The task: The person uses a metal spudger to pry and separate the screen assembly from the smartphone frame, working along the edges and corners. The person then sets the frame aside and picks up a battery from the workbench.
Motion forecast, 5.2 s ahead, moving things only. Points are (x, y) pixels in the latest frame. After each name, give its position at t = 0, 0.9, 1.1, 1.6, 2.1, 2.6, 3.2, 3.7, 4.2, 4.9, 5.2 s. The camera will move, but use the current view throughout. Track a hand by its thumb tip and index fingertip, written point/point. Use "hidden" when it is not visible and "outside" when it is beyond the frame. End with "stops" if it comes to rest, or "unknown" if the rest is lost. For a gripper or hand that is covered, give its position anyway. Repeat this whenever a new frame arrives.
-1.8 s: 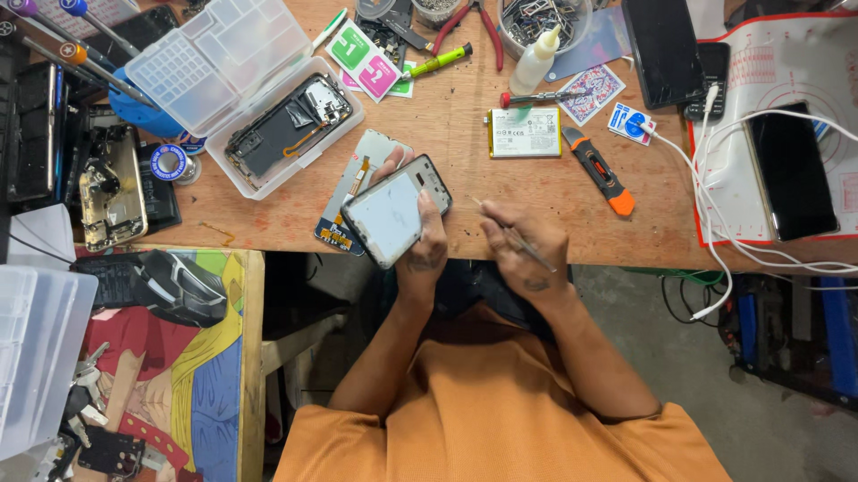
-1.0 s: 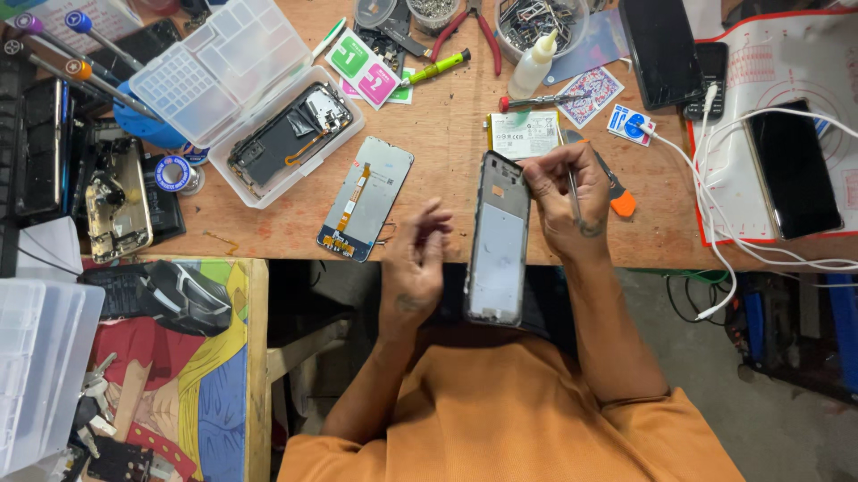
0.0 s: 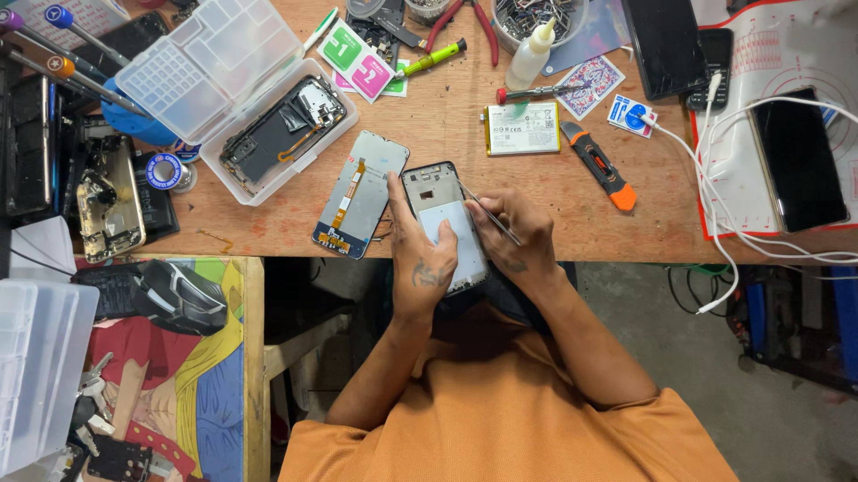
metal tweezers (prying tool): (492, 217) (485, 228) (484, 208) (490, 220) (487, 222) (487, 225) (478, 215) (478, 218) (479, 225) (474, 218) (475, 217)
right hand: (471, 207)/(486, 203) (468, 219)/(482, 221) (468, 196)/(479, 195) (472, 207)/(485, 203) (469, 211)/(487, 211) (469, 212)/(485, 215) (462, 201)/(474, 204) (464, 204)/(477, 212) (467, 220)/(480, 222) (466, 224)/(472, 221) (466, 217)/(473, 215)

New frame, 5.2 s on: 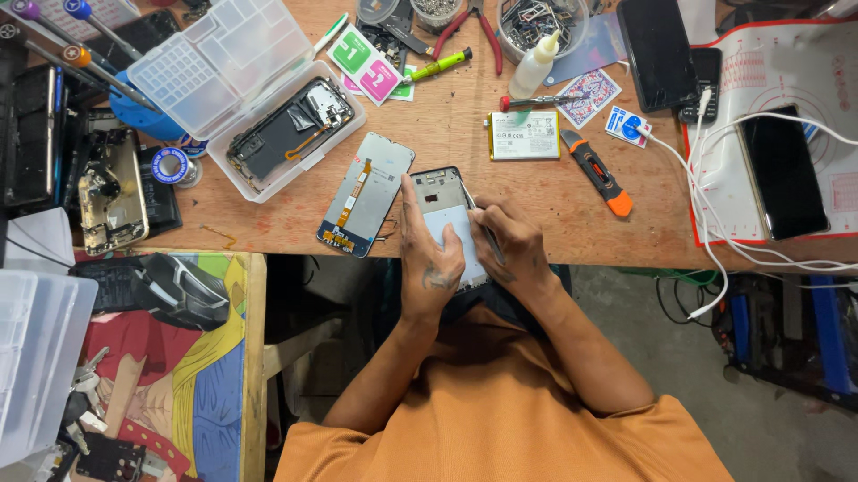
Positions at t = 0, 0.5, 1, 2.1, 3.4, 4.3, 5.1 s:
smartphone frame with pale gray panel: (449, 230) (451, 232) (452, 232) (445, 229) (470, 207) (478, 190) (437, 197)
metal tweezers (prying tool): (483, 220) (483, 220) (483, 218) (511, 212) (544, 217) (546, 208) (536, 208)
left hand: (448, 229)/(398, 174) (451, 229)/(401, 175) (451, 230)/(402, 175) (439, 230)/(398, 173) (421, 224)/(425, 183) (450, 235)/(448, 227) (435, 211)/(434, 206)
right hand: (474, 220)/(481, 218) (471, 211)/(482, 211) (473, 212)/(481, 212) (478, 199)/(477, 188) (512, 216)/(502, 199) (513, 207)/(506, 189) (505, 215)/(500, 197)

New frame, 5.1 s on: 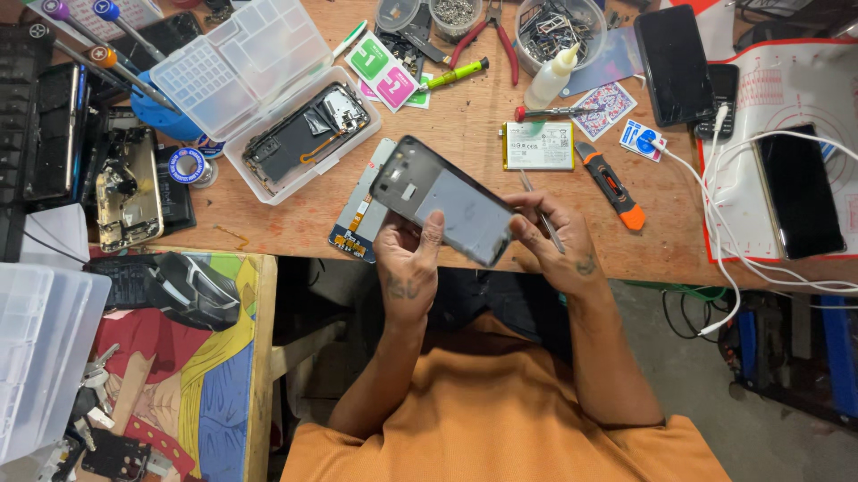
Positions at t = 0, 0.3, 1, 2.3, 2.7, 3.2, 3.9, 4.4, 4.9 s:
smartphone frame with pale gray panel: (444, 201) (491, 210) (479, 222) (326, 115) (311, 134) stops
metal tweezers (prying tool): (543, 214) (584, 197) (570, 188) (541, 209) (599, 200) (621, 186) (525, 177) (523, 193) (529, 201)
flat white phone battery: (539, 146) (539, 146) (539, 146) (539, 146) (539, 146) (538, 146) (468, 194) (467, 181) (472, 170)
left hand: (441, 215)/(440, 210) (379, 227)/(438, 212) (494, 260)/(479, 189) (330, 144)/(292, 113) (539, 176)/(524, 110) (519, 173)/(526, 111) (472, 163)/(454, 122) (443, 174)/(444, 181) (487, 210)/(446, 141)
right hand: (511, 221)/(506, 202) (553, 183)/(550, 169) (543, 168)/(538, 164) (520, 209)/(507, 193) (560, 204)/(566, 179) (577, 179)/(593, 154) (495, 179)/(487, 184) (486, 194)/(484, 184) (486, 187)/(495, 186)

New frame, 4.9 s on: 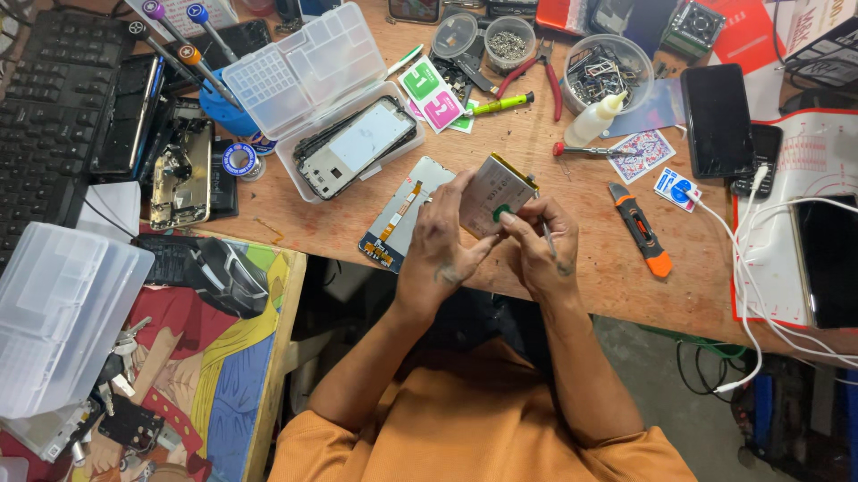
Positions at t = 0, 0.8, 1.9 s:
metal tweezers (prying tool): (547, 234) (537, 215) (544, 192)
flat white phone battery: (495, 197) (360, 135) (358, 132)
left hand: (503, 237)/(473, 167) (367, 167)/(332, 114) (521, 219)/(521, 201)
right hand: (506, 215)/(515, 215) (505, 214)/(502, 207) (533, 235)/(520, 212)

